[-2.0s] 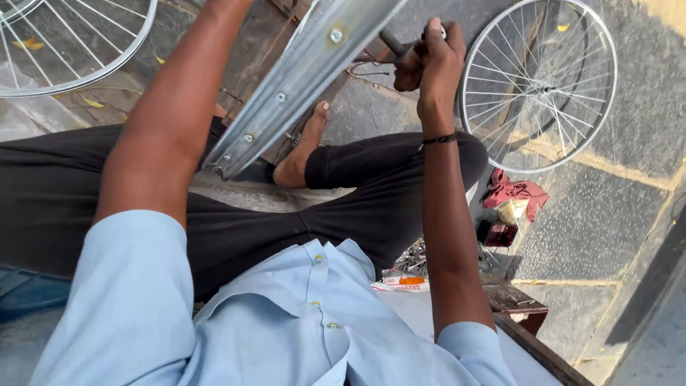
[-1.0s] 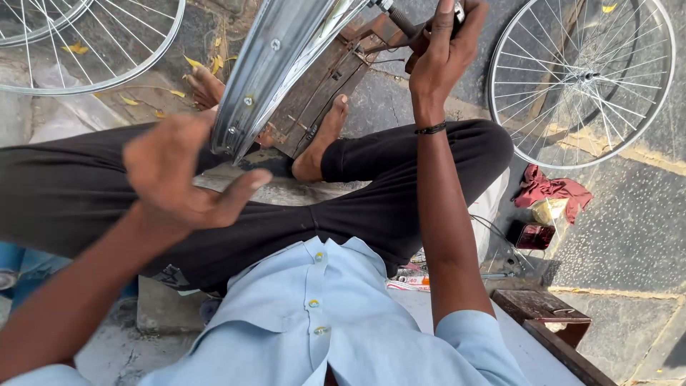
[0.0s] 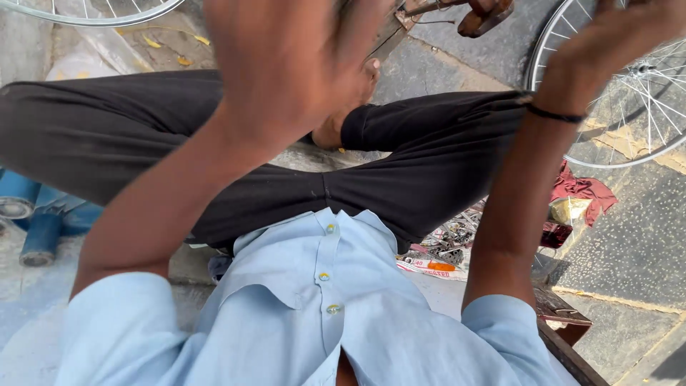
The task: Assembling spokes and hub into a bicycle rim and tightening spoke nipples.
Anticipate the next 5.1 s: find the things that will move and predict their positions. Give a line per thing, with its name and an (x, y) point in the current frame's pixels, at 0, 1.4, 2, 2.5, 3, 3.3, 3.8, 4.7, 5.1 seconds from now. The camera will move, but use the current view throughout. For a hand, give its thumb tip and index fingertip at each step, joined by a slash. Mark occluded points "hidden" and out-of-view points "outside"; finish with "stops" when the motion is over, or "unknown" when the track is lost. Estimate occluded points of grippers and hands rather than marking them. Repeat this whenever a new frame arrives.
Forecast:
silver spoked bicycle wheel: hidden (271, 36) (286, 15) outside (294, 25) (344, 26) (389, 23) (395, 37) (414, 28)
left hand: outside (283, 80)/(273, 77) unknown
right hand: (663, 3)/outside (319, 45)/(337, 73) (329, 46)/(344, 67) (317, 24)/(332, 55) (317, 20)/(330, 34) (346, 27)/(363, 14) (378, 27)/outside (390, 23)/outside (402, 32)/(421, 20)

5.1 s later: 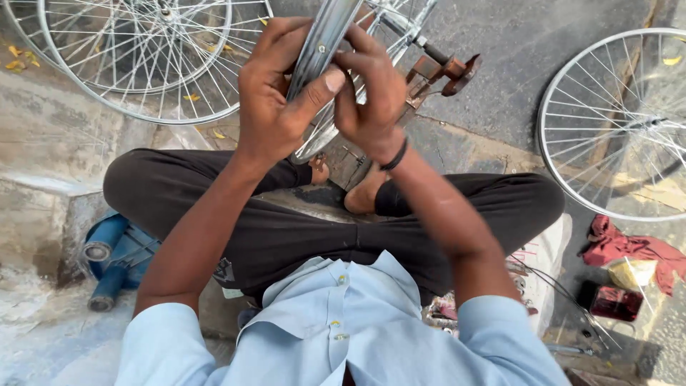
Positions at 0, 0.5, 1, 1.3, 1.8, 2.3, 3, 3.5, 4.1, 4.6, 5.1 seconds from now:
silver spoked bicycle wheel: (327, 48) (332, 37) (328, 44) (327, 44) (330, 53) (335, 49) (326, 68) (315, 75) (325, 62) (318, 64) (330, 52)
small round metal spoke key: hidden hidden hidden (345, 45) hidden hidden (351, 71) hidden hidden hidden hidden
left hand: (339, 79)/(332, 32) (339, 74)/(335, 22) (329, 81)/(309, 20) (329, 80)/(302, 21) (337, 91)/(315, 42) (331, 105)/(313, 46) (319, 104)/(298, 71) (318, 95)/(297, 62) (334, 103)/(318, 50) (328, 97)/(318, 51) (326, 102)/(317, 52)
right hand: (341, 66)/(343, 51) (319, 74)/(343, 49) (328, 71)/(345, 42) (340, 63)/(340, 28) (346, 62)/(354, 36) (329, 89)/(335, 63) (347, 91)/(357, 72) (327, 91)/(314, 41) (336, 82)/(347, 49) (339, 83)/(334, 61) (316, 101)/(334, 76)

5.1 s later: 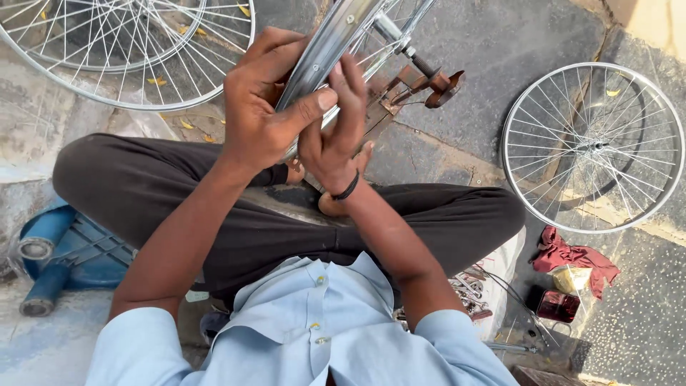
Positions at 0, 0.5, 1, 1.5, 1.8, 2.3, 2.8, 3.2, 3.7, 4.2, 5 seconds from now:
silver spoked bicycle wheel: (338, 45) (315, 59) (325, 54) (326, 59) (333, 53) (338, 50) (327, 61) (332, 62) (332, 46) (333, 94) (305, 127)
small round metal spoke key: hidden (339, 28) hidden hidden hidden hidden hidden hidden hidden (397, 111) hidden
left hand: (330, 96)/(323, 44) (326, 73)/(303, 36) (321, 85)/(302, 46) (326, 86)/(321, 33) (336, 95)/(324, 46) (336, 88)/(318, 42) (334, 104)/(325, 62) (335, 96)/(305, 40) (341, 87)/(330, 39) (280, 122)/(299, 107) (303, 163)/(294, 152)
right hand: (313, 93)/(335, 70) (326, 48)/(347, 15) (315, 72)/(317, 33) (316, 87)/(332, 62) (337, 77)/(333, 21) (325, 64)/(347, 36) (331, 73)/(325, 14) (313, 67)/(330, 46) (348, 73)/(369, 42) (396, 120)/(395, 119) (326, 141)/(347, 165)

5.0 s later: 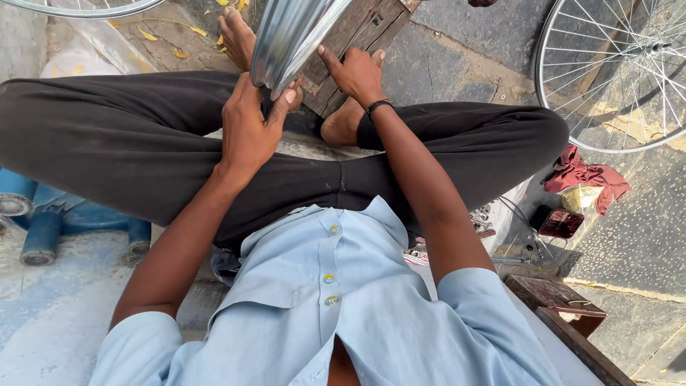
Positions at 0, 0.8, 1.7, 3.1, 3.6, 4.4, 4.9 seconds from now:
silver spoked bicycle wheel: (292, 38) hidden (305, 36) outside outside (288, 14) (340, 10)
right hand: (320, 50)/(347, 81) (329, 63)/(342, 65) (323, 52)/(345, 81) (342, 58)/(371, 19) (307, 69)/(344, 29) (300, 9)/outside (347, 25)/outside

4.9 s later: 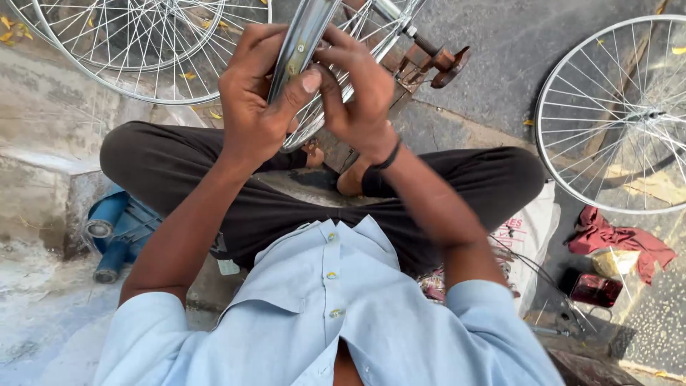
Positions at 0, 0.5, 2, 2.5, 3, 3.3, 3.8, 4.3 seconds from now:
silver spoked bicycle wheel: (322, 48) (336, 51) (330, 24) (316, 17) (331, 27) (326, 53) (328, 116) (323, 117)
left hand: (314, 84)/(311, 49) (330, 87)/(318, 41) (312, 89)/(301, 37) (319, 84)/(309, 37) (329, 76)/(316, 24) (340, 72)/(325, 6) (248, 120)/(264, 126) (306, 162)/(298, 144)
right hand: (331, 62)/(334, 35) (314, 72)/(336, 55) (334, 57)/(338, 28) (345, 57)/(347, 24) (315, 60)/(337, 42) (344, 59)/(362, 34) (358, 143)/(382, 147) (345, 135)/(365, 156)

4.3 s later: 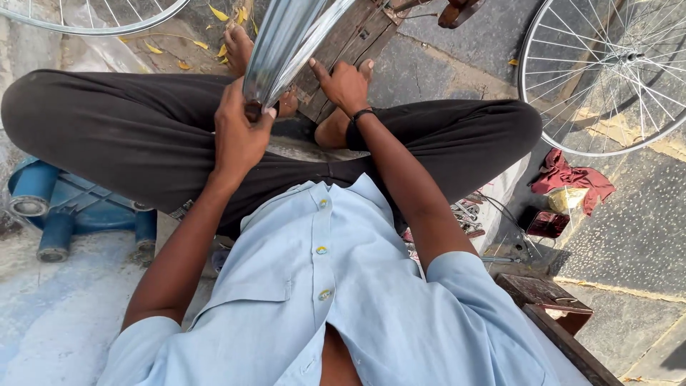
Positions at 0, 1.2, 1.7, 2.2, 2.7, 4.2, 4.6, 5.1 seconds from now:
silver spoked bicycle wheel: (287, 43) hidden (289, 37) (298, 16) outside outside outside outside
right hand: (311, 61)/(335, 88) (318, 59)/(338, 81) (316, 56)/(338, 83) (293, 89)/(286, 63) outside outside outside outside

